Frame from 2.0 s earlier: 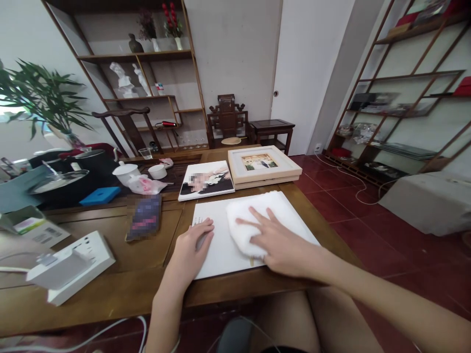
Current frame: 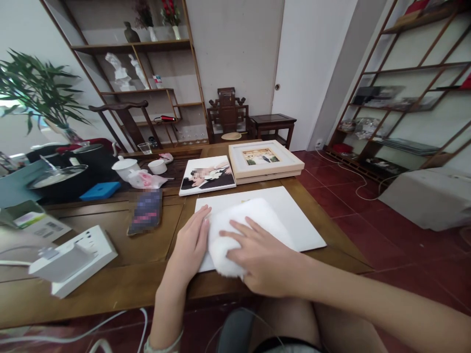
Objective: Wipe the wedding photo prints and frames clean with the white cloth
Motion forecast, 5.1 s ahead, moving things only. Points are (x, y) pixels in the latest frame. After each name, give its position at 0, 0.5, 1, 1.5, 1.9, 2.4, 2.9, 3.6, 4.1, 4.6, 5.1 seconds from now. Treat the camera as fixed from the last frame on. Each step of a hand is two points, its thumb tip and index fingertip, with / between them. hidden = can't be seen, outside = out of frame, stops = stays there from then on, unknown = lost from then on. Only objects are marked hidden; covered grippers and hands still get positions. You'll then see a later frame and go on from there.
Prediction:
white cloth: (247, 233) (247, 234) (231, 201) (246, 195) (297, 178) (277, 195) (293, 220) (298, 226) (277, 195) (294, 226) (264, 195)
left hand: (209, 222)/(212, 211) (211, 223)/(215, 219) (214, 228)/(216, 223) stops
right hand: (239, 273)/(224, 262) (253, 264)/(246, 260) (211, 206)/(213, 204) (262, 210)/(251, 200) (311, 192)/(304, 194) (282, 220)/(271, 218) (305, 252)/(291, 253) (318, 263)/(297, 266) (279, 216)/(268, 216) (302, 259)/(286, 261) (253, 213)/(245, 210)

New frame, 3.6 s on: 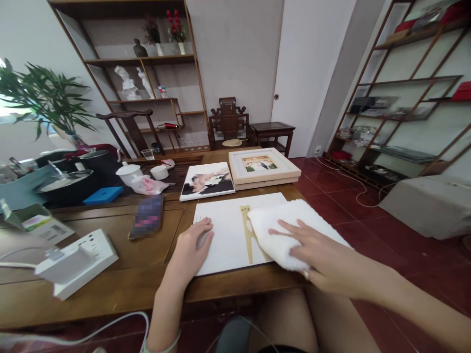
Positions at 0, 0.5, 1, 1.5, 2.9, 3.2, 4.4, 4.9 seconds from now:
white cloth: (293, 231) (274, 201) (289, 231) (261, 201) (251, 252) (246, 208) (270, 201) (299, 235)
right hand: (312, 268)/(292, 271) (275, 222)/(265, 221) (297, 264)/(281, 265) (250, 218)/(242, 215) (248, 301)/(236, 293) (233, 232)/(226, 224) (259, 220)/(256, 217) (317, 265)/(304, 270)

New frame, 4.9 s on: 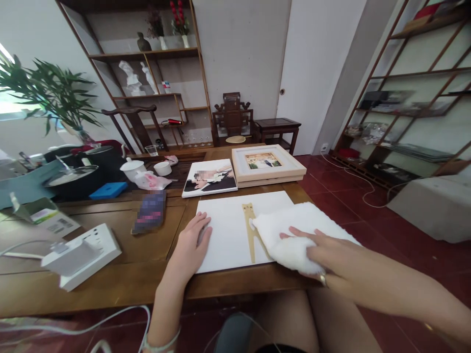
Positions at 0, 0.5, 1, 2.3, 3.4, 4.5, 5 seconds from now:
white cloth: (303, 235) (287, 200) (285, 210) (273, 217) (285, 220) stops
large dark wedding print with white back and stand: (255, 230) (255, 232) (256, 232) (250, 229) (272, 195) hidden hidden
left hand: (211, 228)/(212, 219) (211, 227)/(211, 219) (207, 227)/(205, 218) (199, 218)/(208, 216) (234, 240)/(225, 216) unknown
right hand: (322, 268)/(308, 272) (284, 220)/(272, 218) (271, 224)/(261, 222) (258, 273)/(270, 254) (298, 192)/(291, 181) (231, 178)/(229, 171) (220, 193)/(198, 183)

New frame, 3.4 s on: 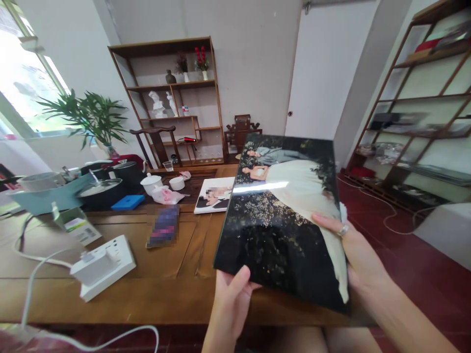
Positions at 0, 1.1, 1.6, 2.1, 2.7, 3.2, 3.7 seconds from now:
large dark wedding print with white back and stand: (283, 218) hidden hidden hidden (211, 206) (213, 207) (215, 207)
small white wedding couple print: (214, 195) (214, 195) (218, 192) (209, 176) (210, 174) (213, 186) (215, 189)
right hand: (310, 217)/(302, 204) (243, 197)/(241, 190) (230, 210)/(211, 199) (222, 183)/(216, 178) (231, 181)/(222, 179) (223, 195)/(216, 192) (219, 207)/(217, 200)

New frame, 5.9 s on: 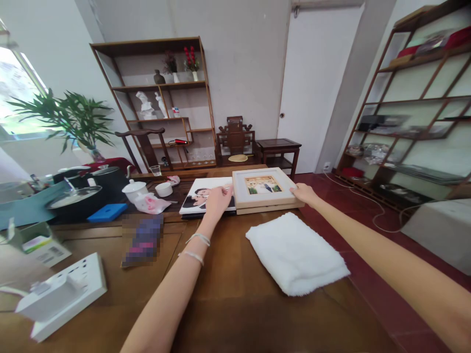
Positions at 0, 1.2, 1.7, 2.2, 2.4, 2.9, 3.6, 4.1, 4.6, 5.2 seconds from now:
white cloth: (296, 251) (296, 251) (307, 236) (328, 217) (299, 238) (296, 237) (289, 225) (322, 319) (284, 221) (297, 248)
wooden frame with golden-toned wedding photo: (264, 185) hidden (204, 234) (256, 283) (263, 276) (261, 268) stops

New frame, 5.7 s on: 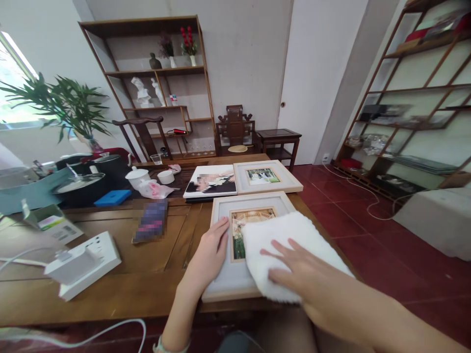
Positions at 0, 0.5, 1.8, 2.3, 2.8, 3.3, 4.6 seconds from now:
white cloth: (293, 254) (287, 199) (289, 255) (283, 206) (278, 259) (259, 219) (250, 203)
right hand: (309, 291)/(266, 278) (288, 220)/(268, 208) (310, 294)/(264, 282) (283, 228)/(264, 211) (299, 297)/(260, 295) (258, 250)/(233, 233) (259, 217)/(241, 216)

